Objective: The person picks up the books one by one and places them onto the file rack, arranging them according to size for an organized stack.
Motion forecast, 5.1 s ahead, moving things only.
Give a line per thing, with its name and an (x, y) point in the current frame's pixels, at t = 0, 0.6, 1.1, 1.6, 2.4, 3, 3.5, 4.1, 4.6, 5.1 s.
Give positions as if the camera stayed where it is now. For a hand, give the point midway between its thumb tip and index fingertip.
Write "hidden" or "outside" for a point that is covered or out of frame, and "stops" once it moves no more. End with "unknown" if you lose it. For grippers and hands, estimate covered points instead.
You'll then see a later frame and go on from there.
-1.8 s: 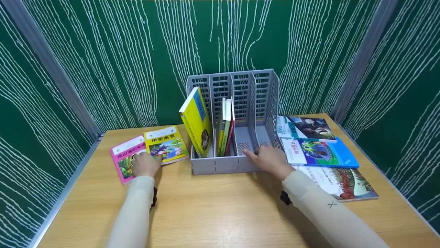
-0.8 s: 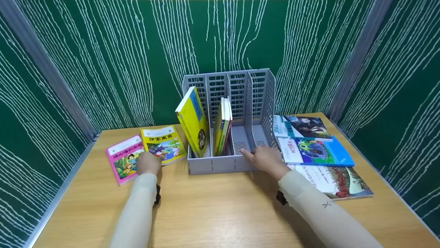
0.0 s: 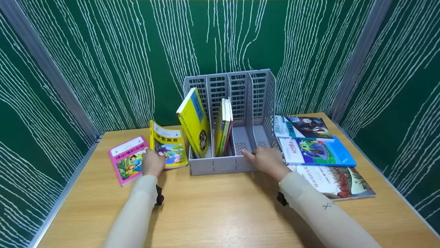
small yellow storybook: (169, 146) (171, 143) (163, 135) (156, 116) (195, 99) (235, 123) (245, 125) (267, 125) (278, 122) (262, 113)
left hand: (165, 152) (169, 147) (164, 143) (159, 132) (179, 125) (222, 141) (233, 148) (220, 152) (218, 160) (218, 160)
right hand: (258, 156) (258, 156) (258, 146) (263, 130) (254, 123) (249, 125) (266, 123) (288, 123) (294, 124) (272, 121)

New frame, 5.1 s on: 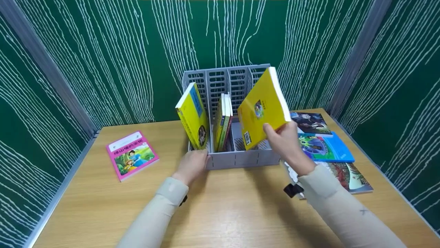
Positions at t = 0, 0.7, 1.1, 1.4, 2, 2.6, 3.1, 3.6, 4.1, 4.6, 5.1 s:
small yellow storybook: (262, 109) (240, 113) (236, 118) stops
left hand: (217, 156) (217, 156) (217, 155) (218, 155) (217, 156) (217, 155) (216, 155) (205, 148) (161, 150) (134, 164) (140, 167)
right hand: (272, 117) (248, 120) (243, 123) (242, 123) (244, 124) (252, 128) (255, 145) (258, 152) stops

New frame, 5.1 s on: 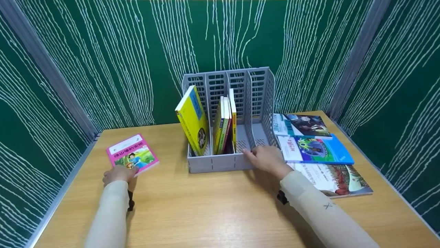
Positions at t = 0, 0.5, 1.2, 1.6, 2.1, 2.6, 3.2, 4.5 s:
pink storybook: (132, 156) (134, 155) (134, 154) (135, 152) (133, 143) (138, 129) (148, 113) (230, 118)
left hand: (140, 170) (137, 167) (132, 164) (134, 159) (133, 152) (139, 144) (149, 133) (218, 138)
right hand: (257, 155) (257, 155) (258, 155) (257, 156) (259, 155) (256, 153) (261, 129) (244, 127)

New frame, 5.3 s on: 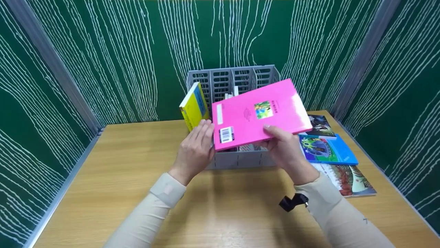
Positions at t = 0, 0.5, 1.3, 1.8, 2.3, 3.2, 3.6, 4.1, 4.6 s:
pink storybook: (260, 115) (285, 107) (259, 110) (248, 110) (243, 114) stops
left hand: (226, 133) (224, 148) (222, 155) stops
right hand: (275, 117) (294, 115) (263, 118) (251, 116) (248, 123) (250, 124) (262, 123) (290, 131) (303, 146)

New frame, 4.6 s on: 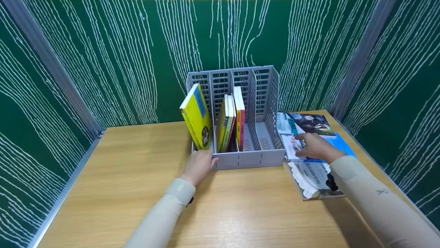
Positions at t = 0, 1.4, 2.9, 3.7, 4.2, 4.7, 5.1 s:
blue and white book: (320, 148) (324, 145) (308, 119) (316, 100) (298, 108) (287, 111) (285, 113)
left hand: (223, 156) (224, 156) (224, 156) (228, 145) (268, 134) (285, 127) (280, 125)
right hand: (303, 145) (303, 154) (327, 103) (349, 85) (330, 98) (322, 103) (314, 105)

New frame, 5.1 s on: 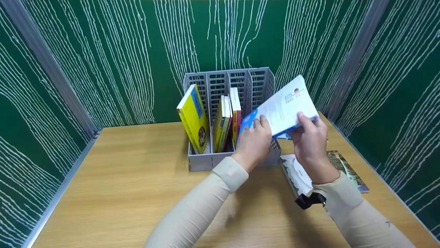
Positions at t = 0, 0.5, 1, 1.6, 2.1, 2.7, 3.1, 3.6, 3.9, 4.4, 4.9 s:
blue and white book: (279, 112) (262, 94) (241, 102) (252, 102) (255, 104) (254, 112) (255, 117) stops
left hand: (275, 125) (265, 116) (255, 112) (263, 114) (266, 117) (271, 132) (268, 133) (268, 133) (268, 133) (262, 151) (256, 151)
right hand: (308, 106) (309, 108) (289, 136) (286, 141) (286, 141) (286, 141) (286, 141) (286, 141) (286, 141) (299, 148) (294, 156)

